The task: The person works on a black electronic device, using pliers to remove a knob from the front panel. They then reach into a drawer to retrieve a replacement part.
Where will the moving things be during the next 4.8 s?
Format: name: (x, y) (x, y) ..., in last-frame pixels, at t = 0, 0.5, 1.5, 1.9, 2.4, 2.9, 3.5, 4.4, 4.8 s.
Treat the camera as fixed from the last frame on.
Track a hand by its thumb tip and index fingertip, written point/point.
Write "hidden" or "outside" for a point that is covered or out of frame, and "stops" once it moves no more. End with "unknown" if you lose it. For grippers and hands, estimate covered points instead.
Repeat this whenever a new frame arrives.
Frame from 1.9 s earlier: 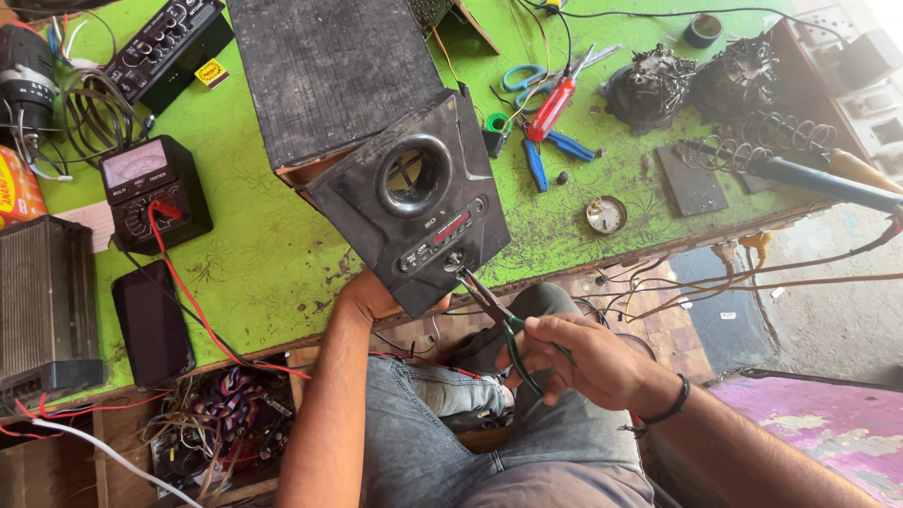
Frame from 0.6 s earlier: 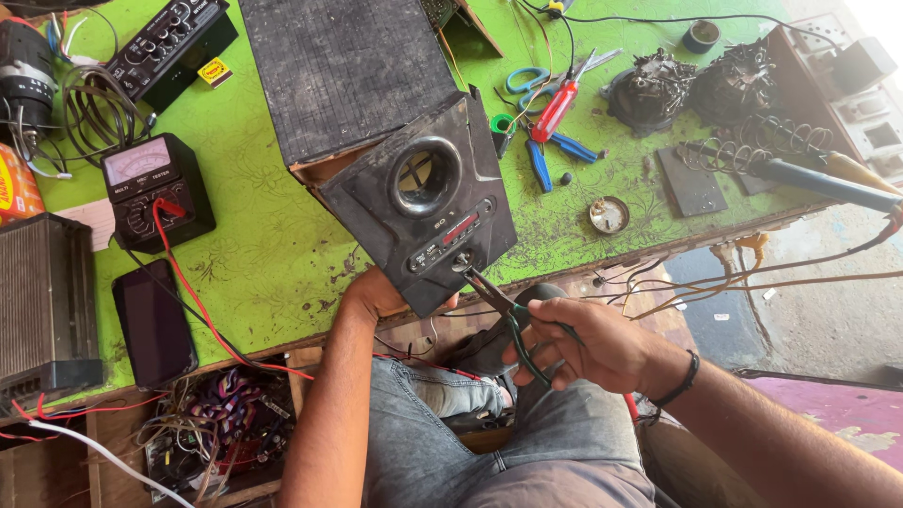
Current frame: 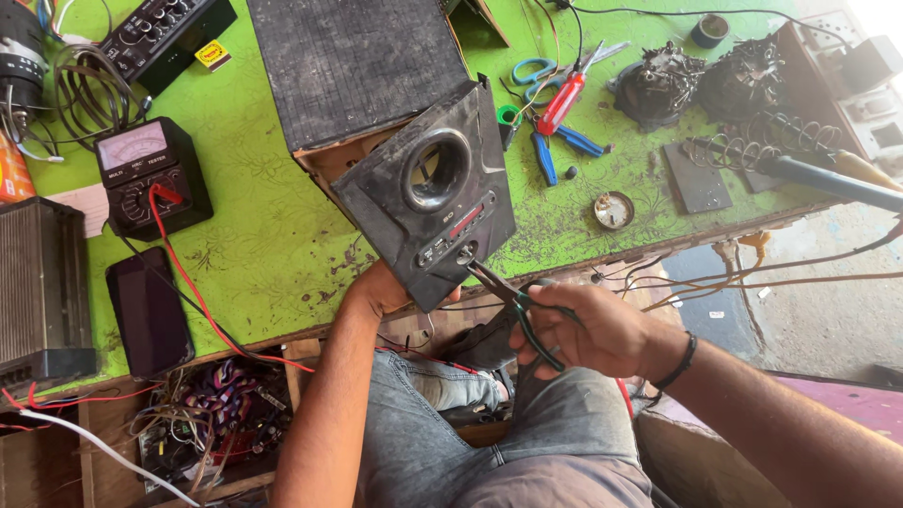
green-handled needle-nose pliers: (516, 302) (514, 296) (504, 300) (503, 314) (514, 327) (525, 323) (517, 313) (512, 311) (519, 314)
black speaker front panel: (435, 195) (433, 191) (441, 198) (438, 211) (444, 212) (446, 212) (445, 209) (437, 205) (439, 212)
left hand: (458, 288)/(462, 270) (455, 283)/(460, 263) (458, 278)/(468, 253) (454, 273)/(468, 268) (455, 273)/(473, 268) (461, 277)/(476, 269) (459, 277)/(471, 271) (454, 272)/(466, 266) (454, 270)/(473, 267)
right hand: (539, 293)/(519, 328) (536, 285)/(528, 321) (510, 317)/(535, 336) (529, 350)/(543, 332) (519, 338)/(526, 372) (538, 317)/(538, 341) (521, 312)/(534, 340) (520, 305)/(535, 343) (526, 354)/(555, 350)

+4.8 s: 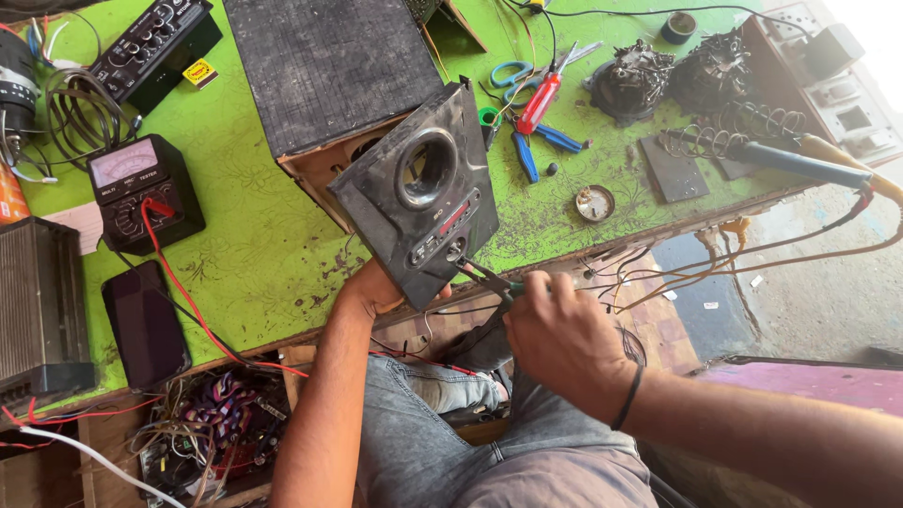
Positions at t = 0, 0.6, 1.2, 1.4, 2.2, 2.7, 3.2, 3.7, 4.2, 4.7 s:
left hand: (439, 250)/(456, 248) (449, 265)/(456, 259) (450, 271)/(458, 265) (451, 270)/(459, 265) (450, 274)/(459, 262) (447, 277)/(452, 263) (449, 261)/(459, 248) (453, 268)/(463, 260) (447, 260)/(461, 254) (442, 265)/(453, 255)
right hand: (509, 323)/(536, 318) (518, 281)/(516, 317) (522, 289)/(519, 323) (523, 284)/(518, 319) (507, 307)/(541, 327) (505, 325)/(522, 316) (506, 328)/(522, 321) (530, 325)/(548, 320) (537, 299)/(516, 325) (528, 300)/(516, 328)

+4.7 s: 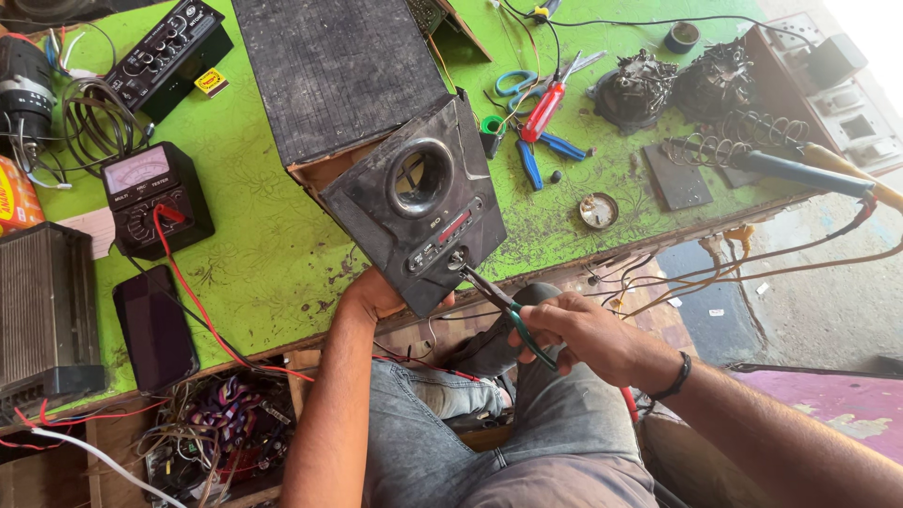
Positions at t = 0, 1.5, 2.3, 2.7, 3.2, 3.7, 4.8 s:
black speaker front panel: (420, 205) (419, 214) (419, 211) (427, 211) (439, 209) (435, 204) (427, 208)
left hand: (444, 275)/(455, 265) (450, 291)/(458, 268) (446, 284)/(458, 260) (453, 296)/(459, 265) (459, 299)/(462, 258) (447, 259)/(466, 248) (451, 288)/(458, 276)
right hand: (529, 311)/(518, 338) (514, 299)/(521, 337) (509, 320)/(538, 344) (518, 302)/(527, 332) (516, 327)/(545, 329) (528, 331)/(540, 348) (523, 298)/(517, 333)

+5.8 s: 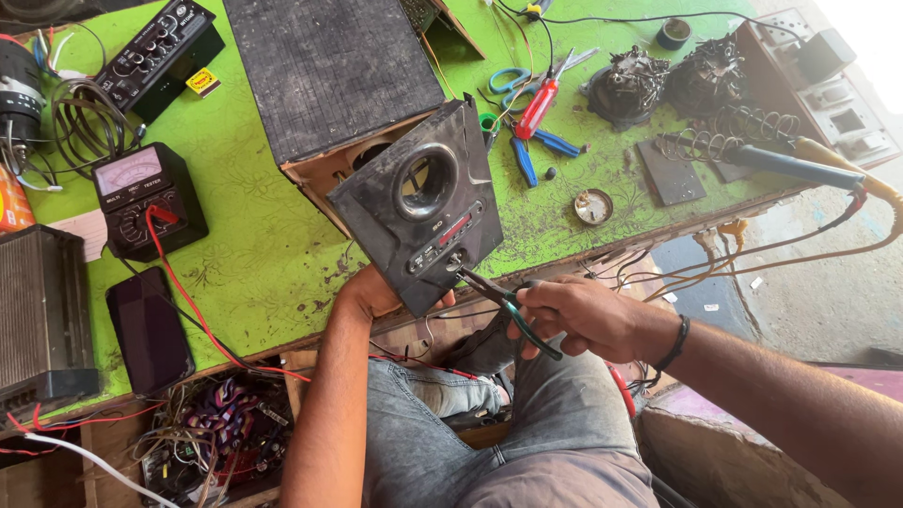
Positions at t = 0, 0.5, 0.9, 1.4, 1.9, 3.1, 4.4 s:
green-handled needle-nose pliers: (506, 301) (502, 297) (508, 294) (562, 230) (570, 197) (586, 84) (564, 79)
black speaker front panel: (422, 206) (423, 204) (425, 206) (444, 201) (434, 213) (462, 151) (462, 151)
small dark potentiometer: hidden hidden hidden hidden hidden (336, 238) (344, 221)
left hand: (449, 289)/(456, 276) (448, 287)/(457, 269) (446, 297)/(453, 276) (453, 265)/(473, 251) (413, 254)/(412, 238) (310, 275)/(309, 269) (417, 334)/(396, 311)
right hand: (524, 292)/(517, 331) (519, 342)/(544, 334) (521, 331)/(539, 333) (563, 265)/(582, 272) (571, 241)/(583, 243) (561, 113)/(584, 130) (542, 198)/(544, 213)

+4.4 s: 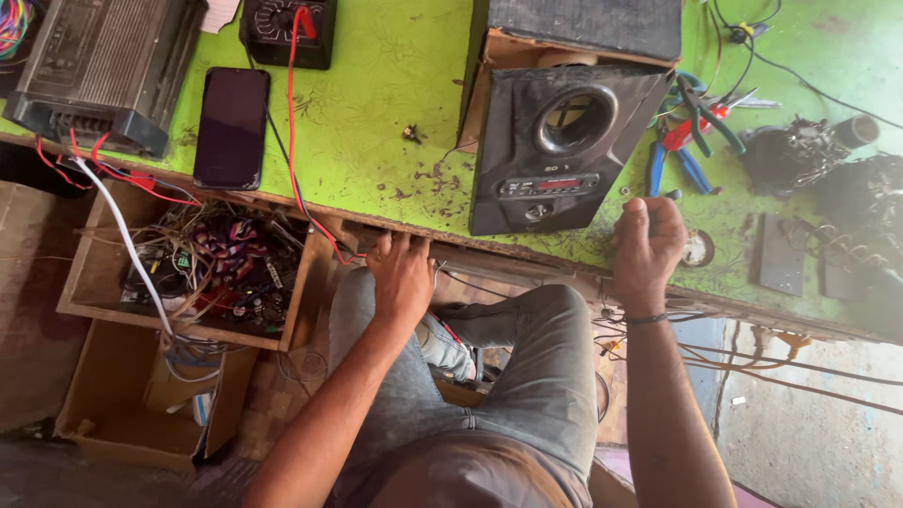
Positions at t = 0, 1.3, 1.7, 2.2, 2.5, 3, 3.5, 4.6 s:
divided wooden parts drawer: (473, 268) (453, 277) stops
left hand: (440, 253)/(434, 222) (349, 240)/(330, 226) (366, 208)/(355, 198) (400, 214)/(395, 211) (395, 209)/(380, 199) (409, 240)/(408, 246) (424, 233)/(419, 240) (470, 322)/(485, 322)
right hand: (638, 187)/(628, 204) (612, 167)/(611, 184) (602, 152)/(601, 169) (601, 151)/(601, 166) (604, 152)/(605, 168) (614, 154)/(615, 170) (620, 153)/(622, 171) (485, 327)/(485, 301)

